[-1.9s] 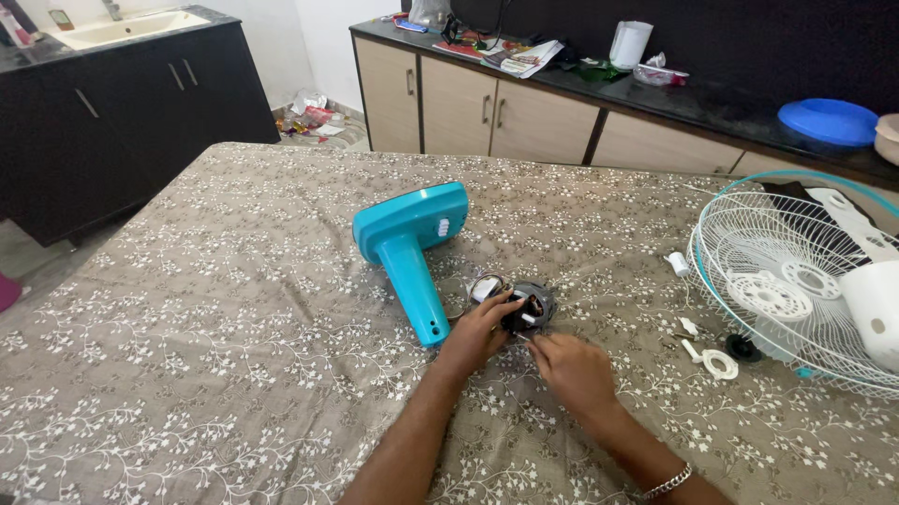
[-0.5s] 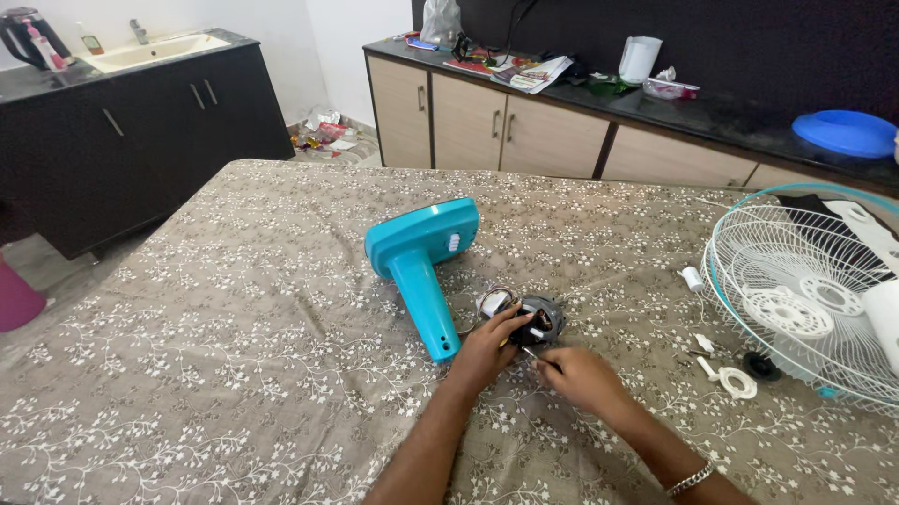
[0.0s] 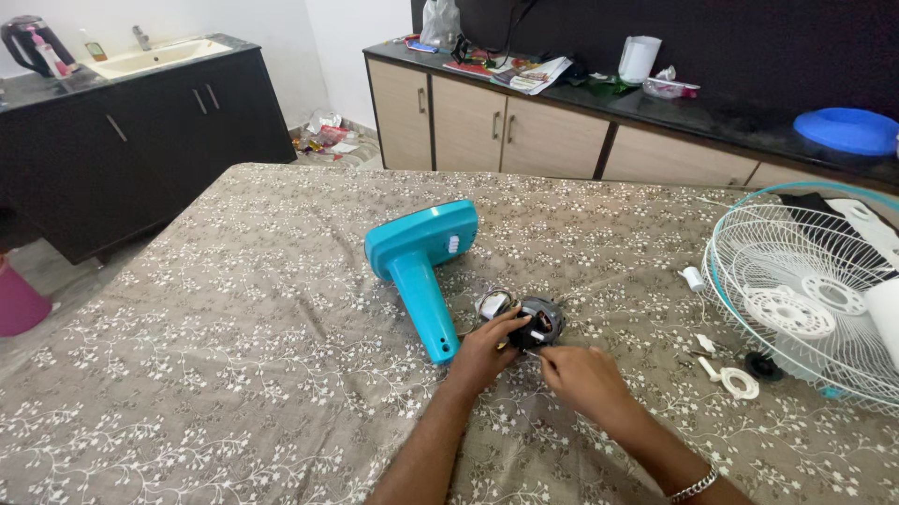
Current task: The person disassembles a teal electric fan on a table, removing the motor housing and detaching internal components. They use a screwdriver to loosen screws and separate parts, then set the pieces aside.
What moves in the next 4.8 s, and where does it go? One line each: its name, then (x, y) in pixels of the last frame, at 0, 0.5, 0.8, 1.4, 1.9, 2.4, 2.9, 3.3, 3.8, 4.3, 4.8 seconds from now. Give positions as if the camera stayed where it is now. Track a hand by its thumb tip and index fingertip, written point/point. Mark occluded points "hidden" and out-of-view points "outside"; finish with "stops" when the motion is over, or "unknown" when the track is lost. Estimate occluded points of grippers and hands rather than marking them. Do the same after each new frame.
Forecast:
green-handled screwdriver: (544, 358) (551, 361) (549, 358) (552, 360) (552, 362) (544, 362) (548, 380) (558, 375) (554, 380) (553, 380) (559, 366)

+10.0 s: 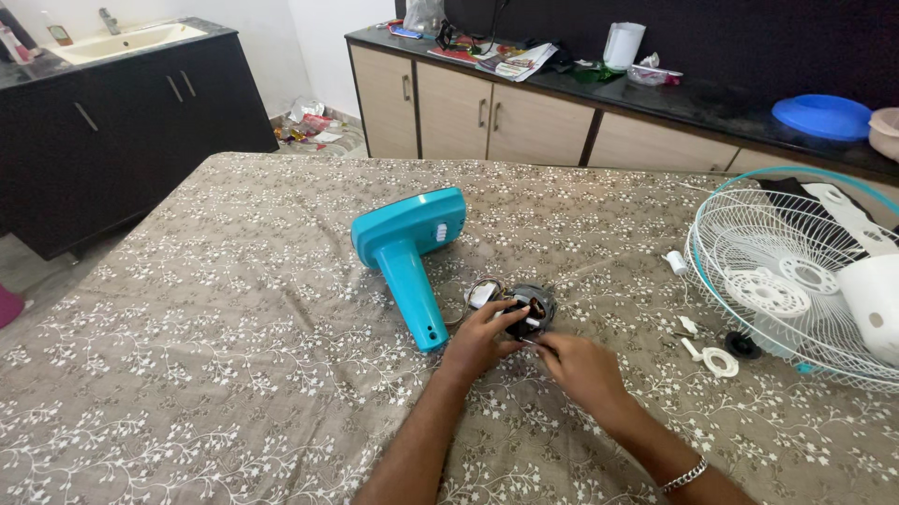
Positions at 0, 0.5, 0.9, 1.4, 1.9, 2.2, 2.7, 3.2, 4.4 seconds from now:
right hand: (541, 351)/(541, 355) (542, 352)/(542, 347) (540, 350)/(544, 354) (529, 347)/(531, 339) stops

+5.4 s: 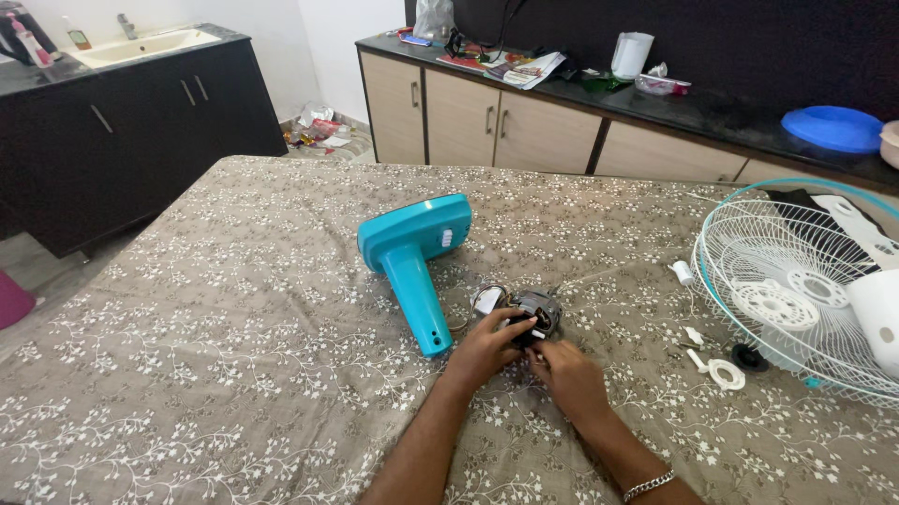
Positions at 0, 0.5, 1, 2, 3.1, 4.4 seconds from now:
small grey motor cover piece: hidden hidden hidden (543, 324) (540, 326) (661, 319)
right hand: (531, 357)/(538, 346) (535, 371)/(540, 355) (673, 346)/(679, 342) (536, 367)/(544, 320) (521, 356)/(538, 322) (649, 330)/(667, 308)

